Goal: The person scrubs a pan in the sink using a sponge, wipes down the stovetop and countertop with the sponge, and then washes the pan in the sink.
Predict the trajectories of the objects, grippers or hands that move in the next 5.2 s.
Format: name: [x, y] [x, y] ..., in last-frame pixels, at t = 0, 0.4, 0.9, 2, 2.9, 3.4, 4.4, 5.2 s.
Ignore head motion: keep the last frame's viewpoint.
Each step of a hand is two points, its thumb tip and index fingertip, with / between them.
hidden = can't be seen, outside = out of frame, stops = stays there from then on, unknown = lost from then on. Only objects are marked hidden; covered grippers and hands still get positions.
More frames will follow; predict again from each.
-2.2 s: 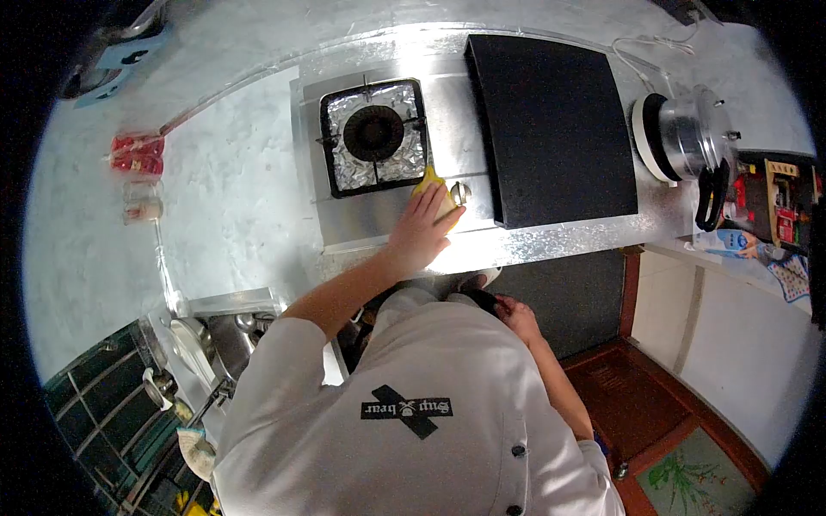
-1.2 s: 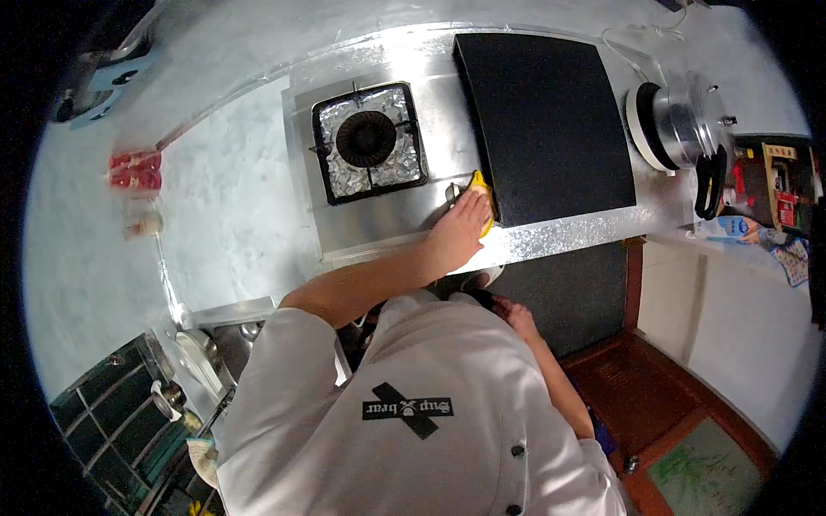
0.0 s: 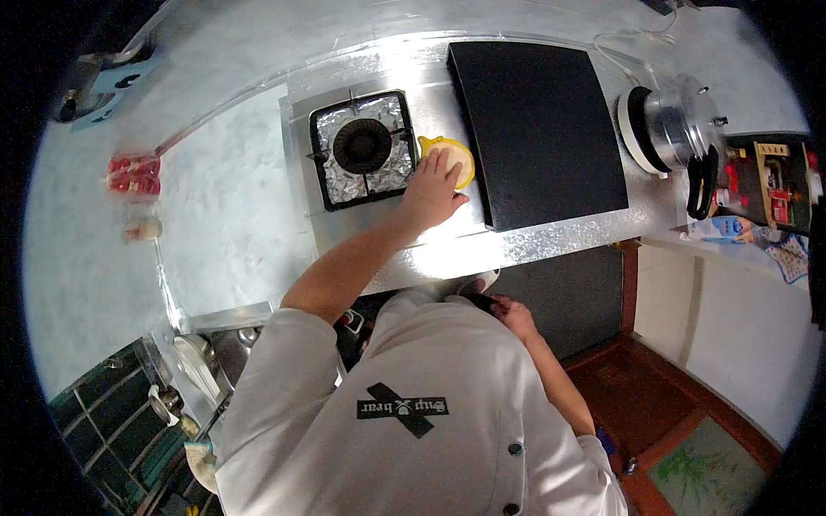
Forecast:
round yellow sponge: [448, 163] [429, 181] [413, 216] [334, 250] [342, 216] [433, 221] [469, 233] [543, 207]
left hand: [466, 196]/[455, 161] [442, 221]/[439, 181] [423, 255]/[429, 222] [363, 280]/[346, 248] [365, 247]/[349, 215] [444, 265]/[449, 227] [462, 248]/[471, 235] [533, 242]/[552, 213]
right hand: [493, 307]/[494, 297] [490, 311]/[492, 301] [485, 311]/[486, 299] [486, 297]/[485, 286] [493, 314]/[500, 309] [484, 301]/[484, 291] [491, 320]/[495, 309] [510, 318]/[510, 310]

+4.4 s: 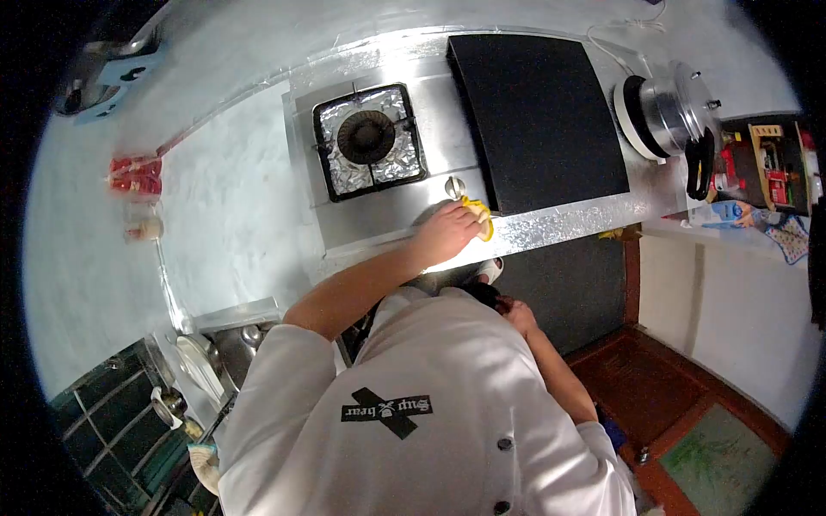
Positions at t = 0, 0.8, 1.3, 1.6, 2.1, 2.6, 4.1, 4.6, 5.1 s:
round yellow sponge: [475, 219] [547, 190] [609, 180] [564, 176] [524, 94] [541, 171] [325, 247] [324, 213] [311, 169]
left hand: [468, 234]/[477, 221] [539, 225]/[556, 196] [600, 211]/[618, 183] [566, 216]/[576, 182] [544, 124]/[532, 93] [545, 191]/[553, 177] [338, 276]/[334, 252] [348, 236]/[326, 207] [327, 190]/[313, 164]
right hand: [498, 310]/[502, 299] [518, 307]/[517, 299] [557, 295]/[554, 285] [555, 297]/[555, 293] [568, 277]/[564, 270] [559, 278]/[559, 272] [501, 297]/[504, 292] [512, 290]/[515, 291] [508, 299]/[513, 297]

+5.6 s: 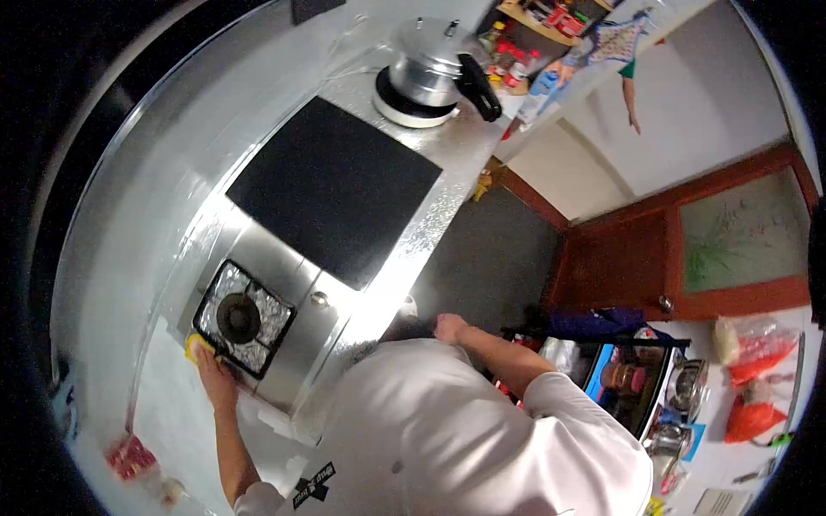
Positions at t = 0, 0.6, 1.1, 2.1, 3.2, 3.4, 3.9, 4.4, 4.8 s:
round yellow sponge: [200, 348] [202, 354] [190, 341] [231, 239] [188, 307] [198, 300] [209, 265] [205, 270] [202, 282]
left hand: [217, 366]/[204, 347] [227, 368]/[211, 352] [206, 351]/[192, 336] [233, 235]/[231, 232] [189, 304]/[184, 301] [198, 296]/[192, 291] [216, 267]/[207, 256] [212, 271]/[203, 262] [203, 284]/[197, 279]
right hand: [433, 332]/[439, 328] [439, 332]/[444, 324] [451, 312]/[448, 305] [438, 315]/[437, 309] [436, 312]/[439, 309] [433, 310]/[432, 306] [428, 312]/[429, 307] [423, 313]/[422, 308] [432, 313]/[433, 310]

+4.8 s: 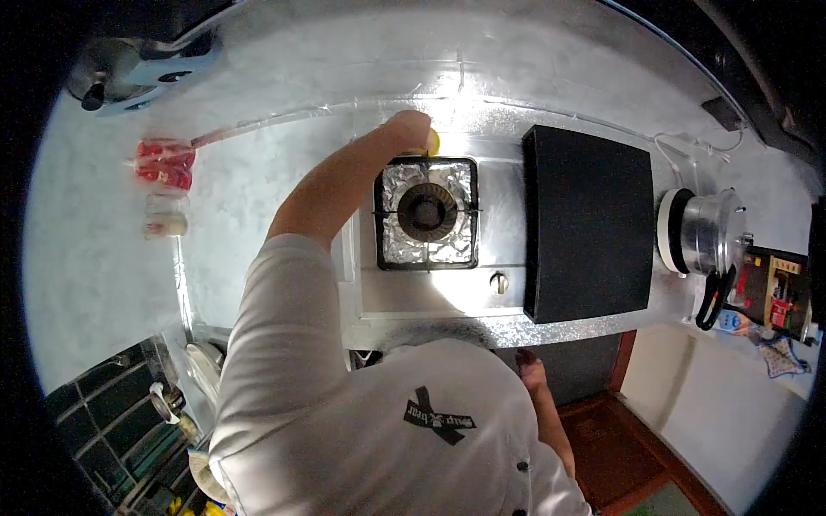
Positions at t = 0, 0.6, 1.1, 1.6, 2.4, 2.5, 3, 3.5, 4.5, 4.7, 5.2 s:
round yellow sponge: [421, 142] [423, 142] [437, 145] [457, 142] [430, 138] [406, 139] [392, 128] [511, 115] [274, 157] [283, 188] [343, 111]
left hand: [421, 146]/[419, 134] [431, 146]/[422, 136] [430, 145]/[426, 134] [465, 152]/[453, 139] [436, 137]/[428, 136] [410, 137]/[402, 135] [395, 119]/[389, 118] [517, 125]/[518, 122] [278, 160]/[278, 151] [287, 186]/[285, 181] [353, 116]/[354, 107]
right hand: [518, 360]/[519, 357] [516, 359]/[516, 352] [518, 361]/[519, 357] [514, 360]/[512, 356] [525, 352]/[524, 348] [525, 350]/[524, 347] [525, 355]/[525, 354] [517, 370]/[520, 366] [526, 352]/[530, 342] [523, 350]/[529, 338] [530, 343]/[533, 335]

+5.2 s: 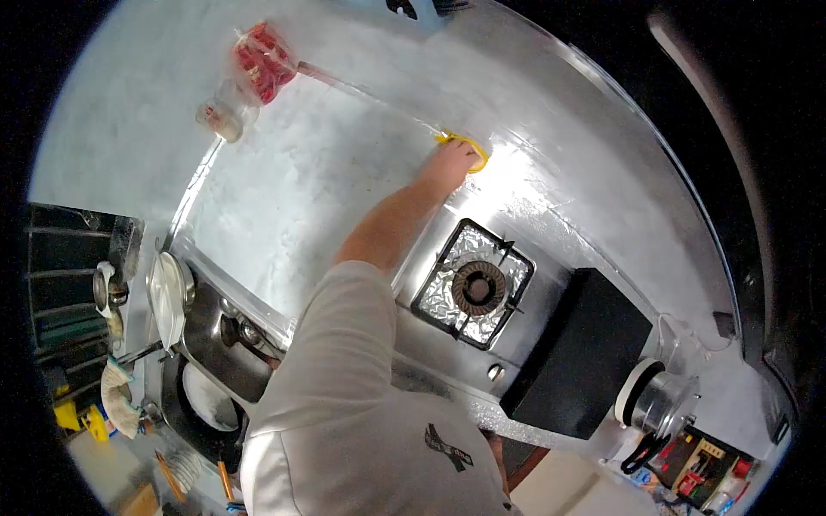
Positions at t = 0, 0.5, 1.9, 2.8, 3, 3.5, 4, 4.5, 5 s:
round yellow sponge: [463, 154] [356, 112] [459, 159] [418, 134] [365, 131] [346, 218] stops
left hand: [469, 164]/[474, 157] [362, 125]/[364, 117] [458, 167]/[470, 158] [414, 147]/[422, 136] [363, 142]/[369, 134] [370, 213]/[377, 194] [445, 169]/[458, 162] [448, 172]/[459, 159] [442, 173]/[454, 165]

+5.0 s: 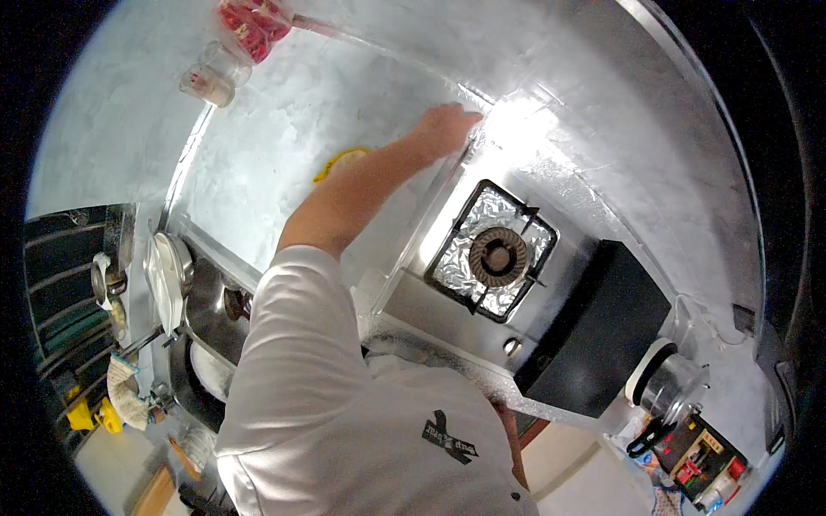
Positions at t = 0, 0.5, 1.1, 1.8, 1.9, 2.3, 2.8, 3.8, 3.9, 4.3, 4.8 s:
round yellow sponge: [347, 172] [349, 180] [350, 208] [383, 331] [388, 365] [394, 428] [450, 449] [437, 433] [421, 431] [428, 437] [427, 418]
left hand: [460, 129]/[472, 120] [378, 180]/[387, 152] [340, 219]/[341, 214] [351, 379]/[387, 364] [360, 418]/[393, 400] [362, 482]/[399, 466] [437, 495]/[459, 474] [405, 482]/[419, 449] [406, 484]/[422, 449] [415, 483]/[427, 463] [425, 467]/[431, 455]
right hand: [490, 405]/[491, 401] [484, 404]/[490, 398] [483, 405]/[484, 397] [494, 419]/[496, 408] [494, 426]/[496, 414] [482, 443]/[481, 429] [478, 488]/[460, 471] [438, 485]/[441, 467] [418, 492]/[425, 474] [440, 472]/[429, 458] [453, 461]/[434, 446]

